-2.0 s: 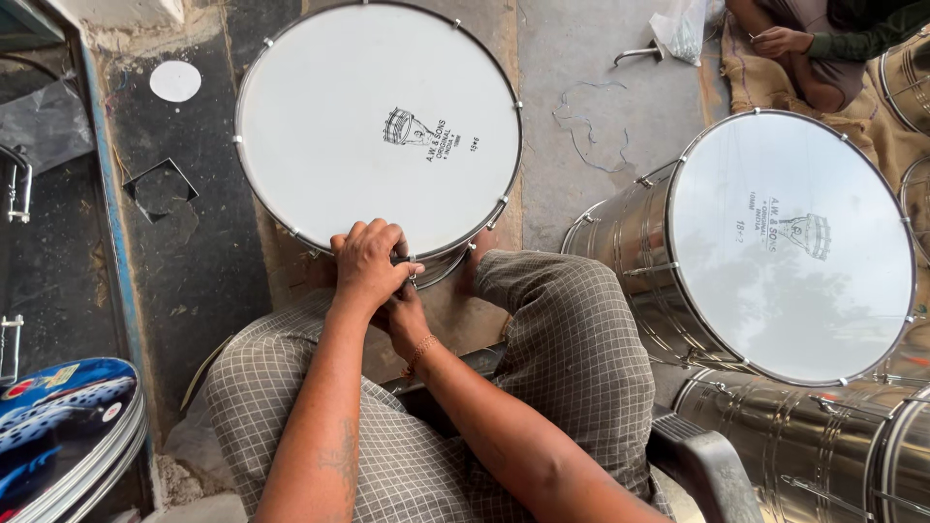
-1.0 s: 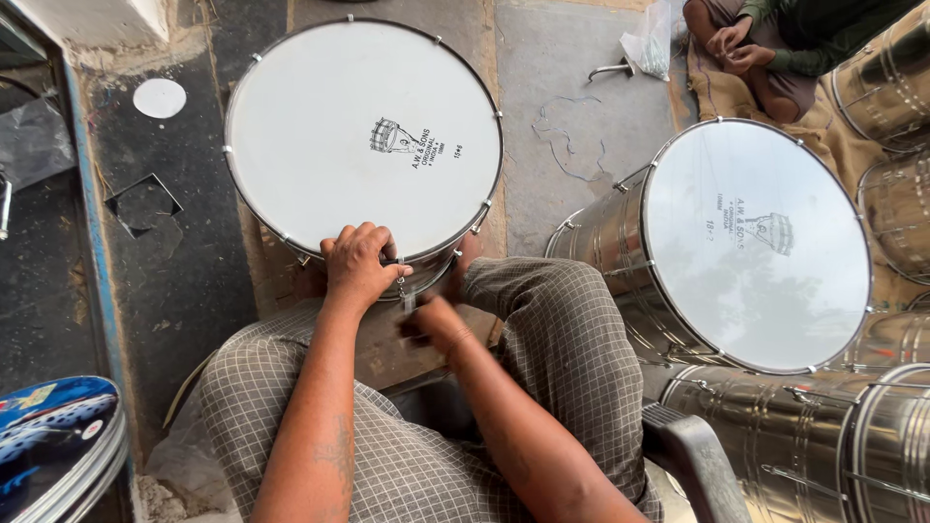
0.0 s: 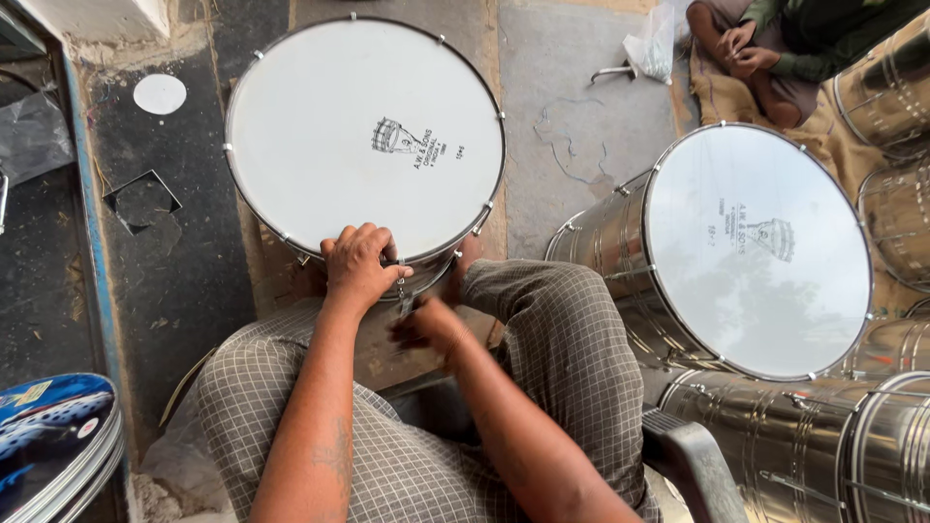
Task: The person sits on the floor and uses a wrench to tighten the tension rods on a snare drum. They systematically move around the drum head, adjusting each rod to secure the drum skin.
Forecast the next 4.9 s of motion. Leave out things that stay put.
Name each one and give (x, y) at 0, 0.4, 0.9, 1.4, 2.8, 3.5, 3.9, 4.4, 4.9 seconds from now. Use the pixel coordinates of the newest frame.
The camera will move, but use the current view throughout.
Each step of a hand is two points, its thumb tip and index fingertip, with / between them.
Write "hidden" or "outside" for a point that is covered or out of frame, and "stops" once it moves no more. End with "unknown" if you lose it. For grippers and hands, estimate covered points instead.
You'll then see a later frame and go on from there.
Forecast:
small metal wrench: (405, 307) (395, 295) (430, 284) (396, 295) (434, 286) (413, 296) (423, 306) (397, 297) (454, 275)
left hand: (413, 273)/(388, 259) (413, 275)/(389, 260) (413, 272)/(388, 258) (414, 276)/(390, 259) (416, 274)/(391, 259) (415, 274)/(390, 259) (415, 275)/(390, 260) (415, 273)/(391, 258) (376, 234)/(352, 222)
right hand: (405, 316)/(402, 312) (372, 297)/(370, 289) (427, 297)/(430, 291) (375, 295)/(370, 291) (438, 294)/(438, 290) (402, 303)/(404, 309) (416, 316)/(419, 318) (380, 289)/(374, 288) (445, 277)/(446, 283)

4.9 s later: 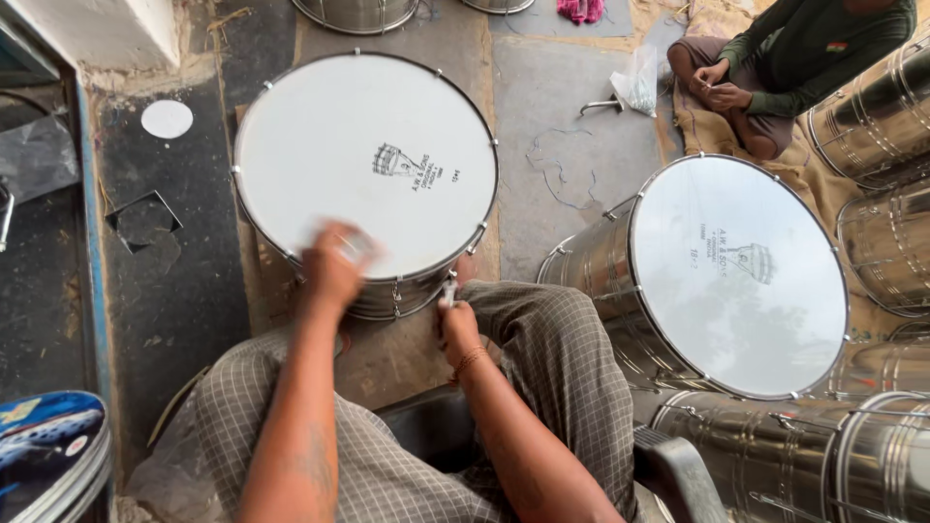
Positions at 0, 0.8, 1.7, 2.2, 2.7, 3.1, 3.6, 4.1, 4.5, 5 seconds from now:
small metal wrench: (449, 293) (510, 221) (399, 313) (408, 325) (405, 311) (405, 317) (394, 313) (446, 281) (390, 325) (415, 313)
left hand: (374, 252)/(352, 240) (366, 283)/(350, 297) (414, 284)/(396, 276) stops
right hand: (440, 296)/(440, 301) (495, 230)/(490, 235) (380, 315)/(377, 316) (406, 328)/(402, 326) (394, 314)/(392, 323) (403, 326)/(399, 324) (371, 307)/(368, 305) (424, 305)/(424, 310) (374, 329)/(378, 323) (407, 310)/(405, 317)

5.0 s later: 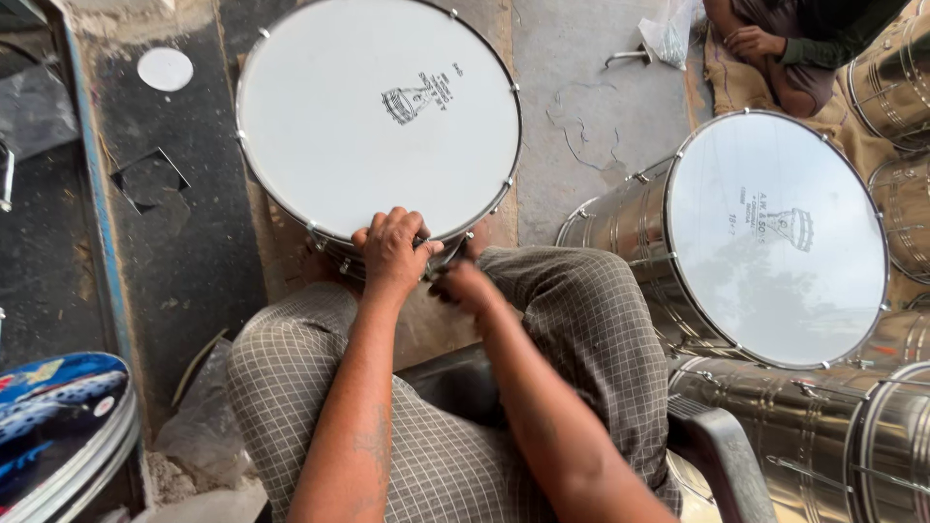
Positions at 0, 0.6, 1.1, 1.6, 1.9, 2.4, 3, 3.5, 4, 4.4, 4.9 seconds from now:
small metal wrench: (437, 278) (420, 293) (425, 283) (433, 291) (415, 287) (441, 264) (416, 282) (436, 272) (413, 292) (426, 281) (437, 288)
right hand: (429, 275)/(426, 282) (413, 304)/(412, 304) (420, 282)/(419, 290) (430, 301)/(433, 312) (398, 289)/(398, 286) (446, 269)/(441, 276) (393, 281)/(387, 280) (437, 273)/(439, 279) (407, 294)/(403, 293) (416, 275)/(413, 278) (432, 300)/(430, 302)

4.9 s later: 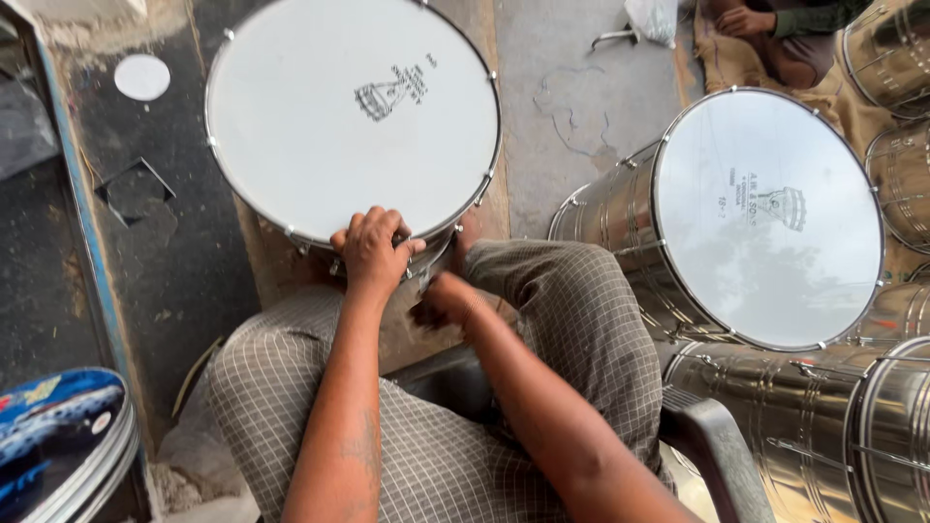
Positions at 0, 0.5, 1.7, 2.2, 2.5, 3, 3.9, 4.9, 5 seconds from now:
small metal wrench: (423, 285) (406, 282) (394, 279) (425, 280) (397, 275) (446, 240) (417, 258) (447, 245) (430, 259)
right hand: (418, 297)/(416, 299) (398, 281)/(391, 283) (383, 276)/(375, 277) (419, 291)/(423, 294) (376, 275)/(369, 276) (436, 267)/(438, 266) (426, 267)/(426, 268) (439, 257)/(441, 255) (424, 271)/(424, 274)

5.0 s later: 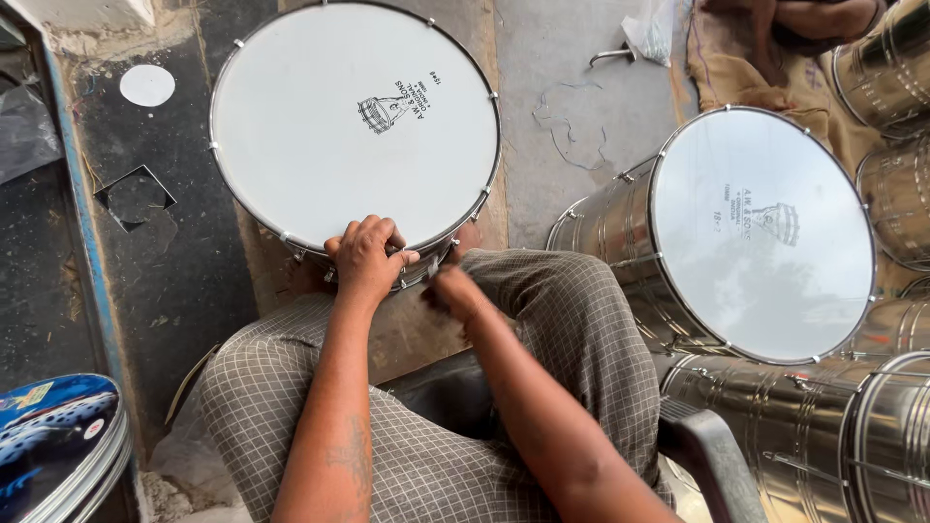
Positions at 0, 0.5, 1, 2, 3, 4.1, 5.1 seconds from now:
small metal wrench: (432, 272) (399, 289) (428, 289) (445, 263) (401, 282) (403, 283) (398, 294)
right hand: (426, 283)/(425, 286) (384, 287)/(377, 285) (423, 300)/(425, 299) (441, 278)/(445, 283) (367, 275)/(366, 271) (366, 284)/(366, 277) (376, 296)/(369, 299)

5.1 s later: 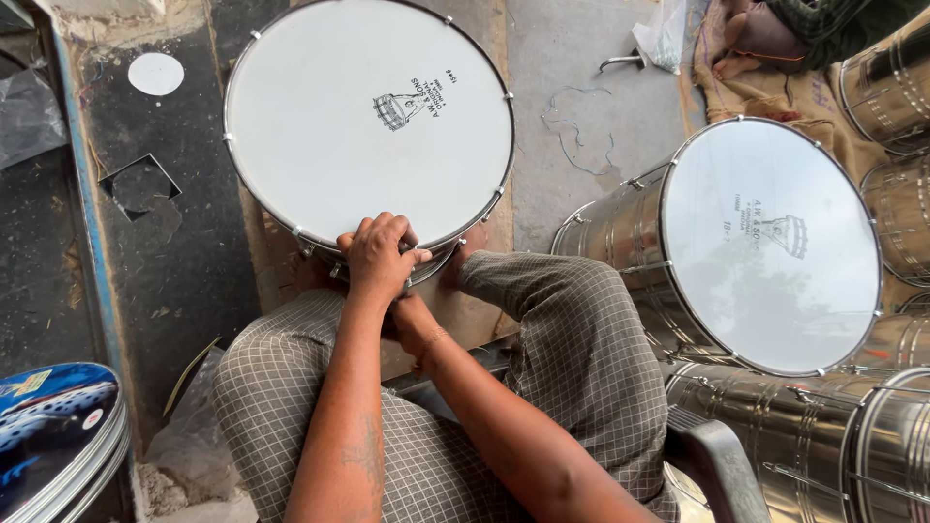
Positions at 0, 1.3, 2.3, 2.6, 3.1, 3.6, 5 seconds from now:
steel drum with white head: (369, 129) (369, 129) (371, 138) (358, 157) (371, 159) (370, 147) (370, 147)
small metal wrench: (404, 291) (411, 279) (483, 225) (506, 175) (482, 238) (419, 285) (407, 287)
left hand: (430, 255)/(410, 244) (431, 255)/(409, 244) (326, 230)/(315, 233) (355, 251)/(347, 251) (392, 266)/(332, 219) (406, 265)/(391, 250) (426, 261)/(413, 252)
right hand: (382, 292)/(375, 294) (385, 279)/(380, 277) (459, 218)/(463, 226) (490, 183)/(496, 194) (469, 243)/(466, 244) (413, 299)/(418, 292) (400, 293)/(398, 296)

